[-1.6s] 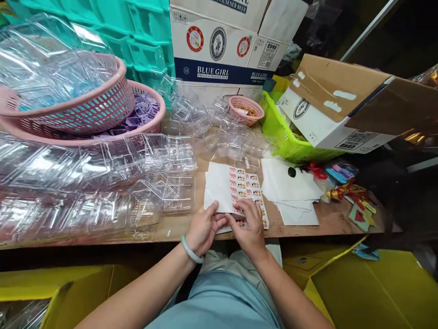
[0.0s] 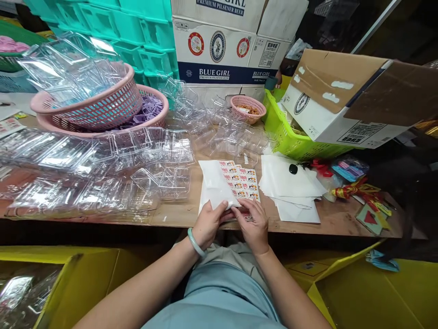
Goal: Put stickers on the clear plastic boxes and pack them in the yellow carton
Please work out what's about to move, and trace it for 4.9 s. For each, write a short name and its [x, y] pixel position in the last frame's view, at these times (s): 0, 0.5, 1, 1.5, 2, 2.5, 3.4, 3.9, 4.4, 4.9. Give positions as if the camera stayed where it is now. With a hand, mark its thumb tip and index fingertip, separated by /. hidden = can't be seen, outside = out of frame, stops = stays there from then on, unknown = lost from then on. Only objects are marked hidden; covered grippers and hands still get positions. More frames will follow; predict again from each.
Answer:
white sticker sheet with cartoon labels: [222, 185] [226, 181] [227, 180] [225, 180] [230, 180] [219, 180] stops
small clear plastic clamshell box: hidden hidden hidden hidden hidden [251, 144] [248, 151] [238, 176] [228, 188] [224, 188]
pink cartoon sticker: hidden hidden hidden hidden [250, 194] [254, 174] [258, 147] [255, 154] [242, 185] [236, 186]
left hand: [231, 200]/[230, 192] [235, 199]/[234, 191] [238, 200]/[238, 194] [237, 200]/[237, 195] [238, 200]/[237, 191] [236, 206]/[238, 195] [238, 193]/[240, 178] [226, 177]/[227, 170] [216, 183]/[217, 179] [216, 182]/[217, 179]
right hand: [236, 209]/[237, 201] [247, 201]/[245, 198] [248, 201]/[244, 199] [242, 204]/[240, 199] [256, 192]/[253, 193] [269, 189]/[270, 181] [249, 165]/[259, 143] [253, 178]/[253, 161] [240, 185]/[241, 188] [234, 185]/[237, 189]

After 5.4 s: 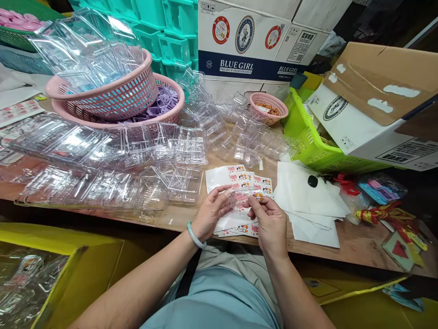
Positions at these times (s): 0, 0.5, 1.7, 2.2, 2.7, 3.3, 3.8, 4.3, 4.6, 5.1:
small clear plastic clamshell box: [240, 201] [240, 203] [251, 201] [245, 209] [256, 210] [252, 225] [250, 231] [254, 231] [261, 224] [253, 197]
pink cartoon sticker: [251, 198] [247, 202] [251, 205] [246, 210] [254, 210] [246, 214] [246, 222] [248, 219] [255, 212] hidden
left hand: [229, 192]/[231, 186] [239, 198]/[232, 189] [243, 206]/[234, 192] [244, 211]/[235, 195] [240, 193]/[247, 193] [249, 195]/[251, 209] [250, 197]/[253, 211] [255, 194]/[258, 210] [258, 196]/[258, 207] [247, 199]/[244, 187]
right hand: [250, 198]/[251, 201] [251, 200]/[253, 208] [261, 203]/[261, 205] [254, 228]/[250, 230] [274, 217]/[267, 201] [257, 217]/[251, 219] [256, 224]/[252, 225] [262, 228]/[253, 231] [266, 212]/[259, 215] [283, 198]/[279, 199]

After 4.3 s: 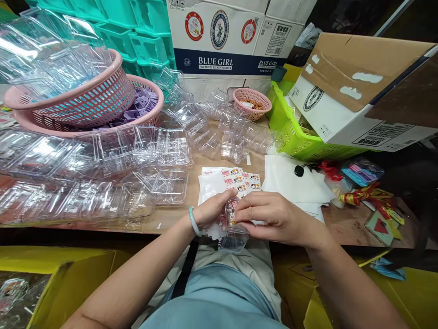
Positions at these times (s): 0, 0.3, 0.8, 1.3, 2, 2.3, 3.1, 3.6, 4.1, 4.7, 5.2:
small clear plastic clamshell box: [233, 226] [238, 218] [234, 193] [236, 194] [236, 195] [236, 194] [236, 197] stops
pink cartoon sticker: [232, 215] [238, 207] hidden hidden hidden hidden hidden hidden hidden hidden hidden
left hand: [239, 189]/[244, 204] [240, 191]/[242, 201] [231, 195]/[228, 184] [237, 200]/[230, 188] [237, 199]/[231, 189] [236, 199]/[232, 188] [235, 196]/[232, 185] [228, 189]/[229, 191] [231, 189]/[232, 187] [232, 191]/[234, 191] [231, 192]/[235, 190]
right hand: [243, 222]/[234, 226] [247, 205]/[240, 209] [265, 191]/[262, 192] [253, 201]/[254, 201] [252, 204]/[253, 204] [250, 204]/[251, 206] [251, 196]/[251, 181] [250, 188]/[245, 181] [237, 189]/[230, 187] [239, 188]/[233, 191] [238, 188]/[231, 193]

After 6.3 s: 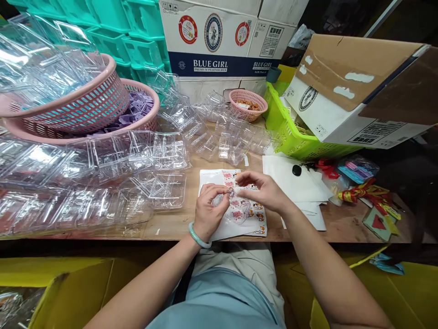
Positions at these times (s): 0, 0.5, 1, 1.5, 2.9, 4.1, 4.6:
small clear plastic clamshell box: [237, 206] [251, 190] [241, 198] [238, 263] [243, 206] [243, 216] [242, 216]
left hand: [228, 195]/[232, 194] [225, 199]/[228, 201] [244, 199]/[240, 186] [237, 235]/[228, 240] [246, 212]/[242, 186] [252, 223]/[243, 194] [253, 223]/[243, 195]
right hand: [237, 188]/[236, 182] [241, 180]/[239, 184] [241, 185]/[242, 188] [242, 227]/[243, 231] [255, 200]/[257, 196] [256, 206]/[251, 200] [254, 203]/[252, 206]

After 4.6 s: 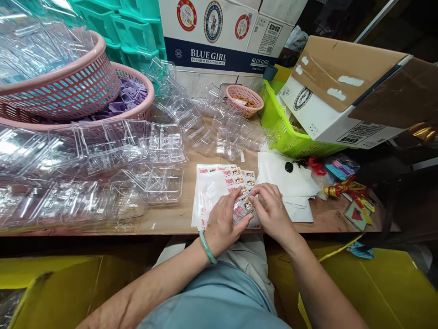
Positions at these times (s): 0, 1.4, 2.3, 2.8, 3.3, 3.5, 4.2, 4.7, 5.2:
white sticker sheet with cartoon labels: [222, 194] [222, 194] [222, 194] [222, 194] [229, 200] [243, 202] [239, 207] stops
small clear plastic clamshell box: [244, 208] [244, 208] [250, 212] [290, 183] [296, 179] stops
pink cartoon sticker: [243, 209] [243, 211] [245, 214] [283, 183] stops
pink cartoon sticker: hidden hidden hidden hidden hidden [241, 165] [283, 168] [250, 171] [271, 148]
left hand: [251, 216]/[243, 189] [250, 217]/[243, 188] [254, 222]/[247, 191] [231, 203]/[221, 179] [228, 178]/[227, 173] [238, 182]/[239, 175] [221, 171]/[226, 161] [250, 173]/[249, 170] [235, 158]/[243, 143]
right hand: [253, 197]/[251, 200] [255, 200]/[252, 200] [251, 202]/[247, 194] [285, 185]/[297, 178] [237, 183]/[240, 168] [234, 181]/[237, 166] [287, 166]/[279, 164] [257, 174]/[254, 169] [256, 166]/[272, 148]

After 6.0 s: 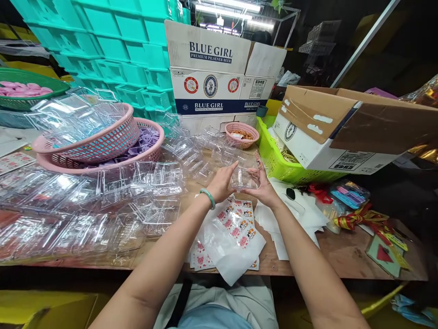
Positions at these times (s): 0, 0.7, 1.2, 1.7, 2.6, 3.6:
small clear plastic clamshell box: [244, 178] [243, 180] [237, 192] [228, 229] [223, 233] [221, 228]
pink cartoon sticker: [258, 161] [266, 164] [257, 173] [257, 209] [235, 231] [228, 228]
left hand: [235, 190]/[240, 162] [245, 196]/[233, 163] [233, 195]/[228, 176] [219, 227]/[221, 216] [216, 226]/[221, 217] [222, 232]/[219, 218]
right hand: [241, 190]/[252, 161] [251, 181]/[256, 167] [250, 198]/[248, 178] [249, 207]/[250, 208] [229, 229]/[230, 232] [246, 223]/[262, 217]

